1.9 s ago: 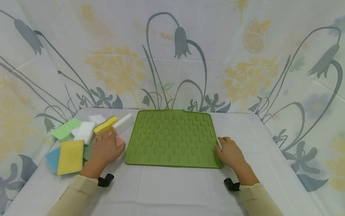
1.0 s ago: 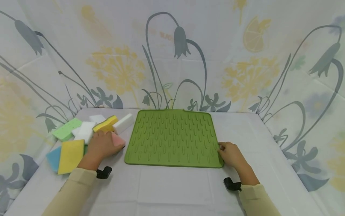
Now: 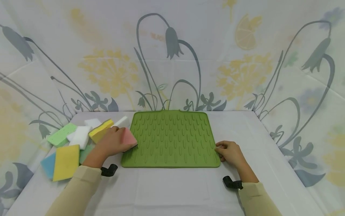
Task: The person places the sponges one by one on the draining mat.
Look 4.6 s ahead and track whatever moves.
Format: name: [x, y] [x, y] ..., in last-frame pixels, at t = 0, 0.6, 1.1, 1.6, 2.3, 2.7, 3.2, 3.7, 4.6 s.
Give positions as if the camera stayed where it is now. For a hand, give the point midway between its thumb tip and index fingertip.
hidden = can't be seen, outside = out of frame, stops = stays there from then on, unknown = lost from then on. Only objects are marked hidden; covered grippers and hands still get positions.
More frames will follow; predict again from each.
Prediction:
pink sponge with dark scouring pad: [127, 139] [143, 134] [152, 130] [161, 129] [173, 125] [177, 124] [184, 122] [189, 122] [198, 123]
left hand: [131, 137] [149, 132] [158, 129] [167, 127] [177, 125] [182, 123] [190, 121] [195, 121] [203, 122]

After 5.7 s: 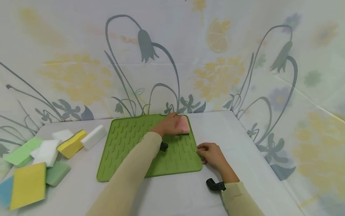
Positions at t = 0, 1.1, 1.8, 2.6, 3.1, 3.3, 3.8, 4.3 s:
white rectangular sponge: [94, 137] [94, 137] [94, 137] [94, 137] [96, 136] [96, 135] [98, 133] [104, 133]
left hand: [185, 122] [160, 126] [139, 127] [113, 129] [105, 129] [103, 129] [102, 131] [106, 130]

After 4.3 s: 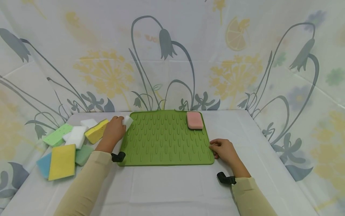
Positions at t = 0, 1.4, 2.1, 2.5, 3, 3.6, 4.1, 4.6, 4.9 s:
white rectangular sponge: [125, 124] [139, 129] [150, 131] [155, 133] [162, 135] [170, 136] [179, 137] [186, 138] [190, 139]
left hand: [126, 122] [137, 122] [147, 125] [152, 127] [159, 129] [167, 131] [175, 132] [183, 133] [187, 134]

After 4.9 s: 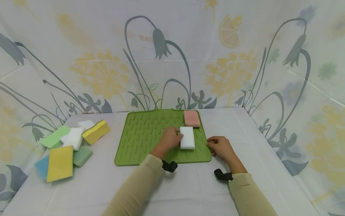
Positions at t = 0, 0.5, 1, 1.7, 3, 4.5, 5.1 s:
white rectangular sponge: [187, 137] [191, 138] [193, 137] [195, 137] stops
left hand: [184, 133] [187, 133] [189, 133] [192, 137] [182, 132] [148, 127] [133, 125]

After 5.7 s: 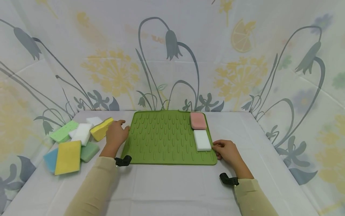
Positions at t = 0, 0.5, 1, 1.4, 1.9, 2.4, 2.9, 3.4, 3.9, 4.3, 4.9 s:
thick yellow sponge: [103, 129] [103, 129] [103, 127] [102, 126] [103, 124] [106, 123] [110, 122] [114, 121] [120, 122] [127, 121] [138, 121]
left hand: [128, 123] [120, 124] [117, 126] [112, 125] [108, 123] [109, 122] [114, 122] [118, 122] [124, 122] [129, 121] [141, 121]

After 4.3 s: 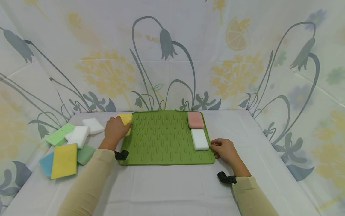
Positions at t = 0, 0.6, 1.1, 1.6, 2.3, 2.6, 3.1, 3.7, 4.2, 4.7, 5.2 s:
thick yellow sponge: [123, 122] [135, 122] [142, 122] [151, 122] [158, 121] [161, 120] [167, 120] [173, 118] [176, 118] [178, 119] [180, 119]
left hand: [126, 122] [138, 121] [146, 123] [155, 123] [163, 121] [165, 120] [171, 119] [177, 118] [181, 120] stops

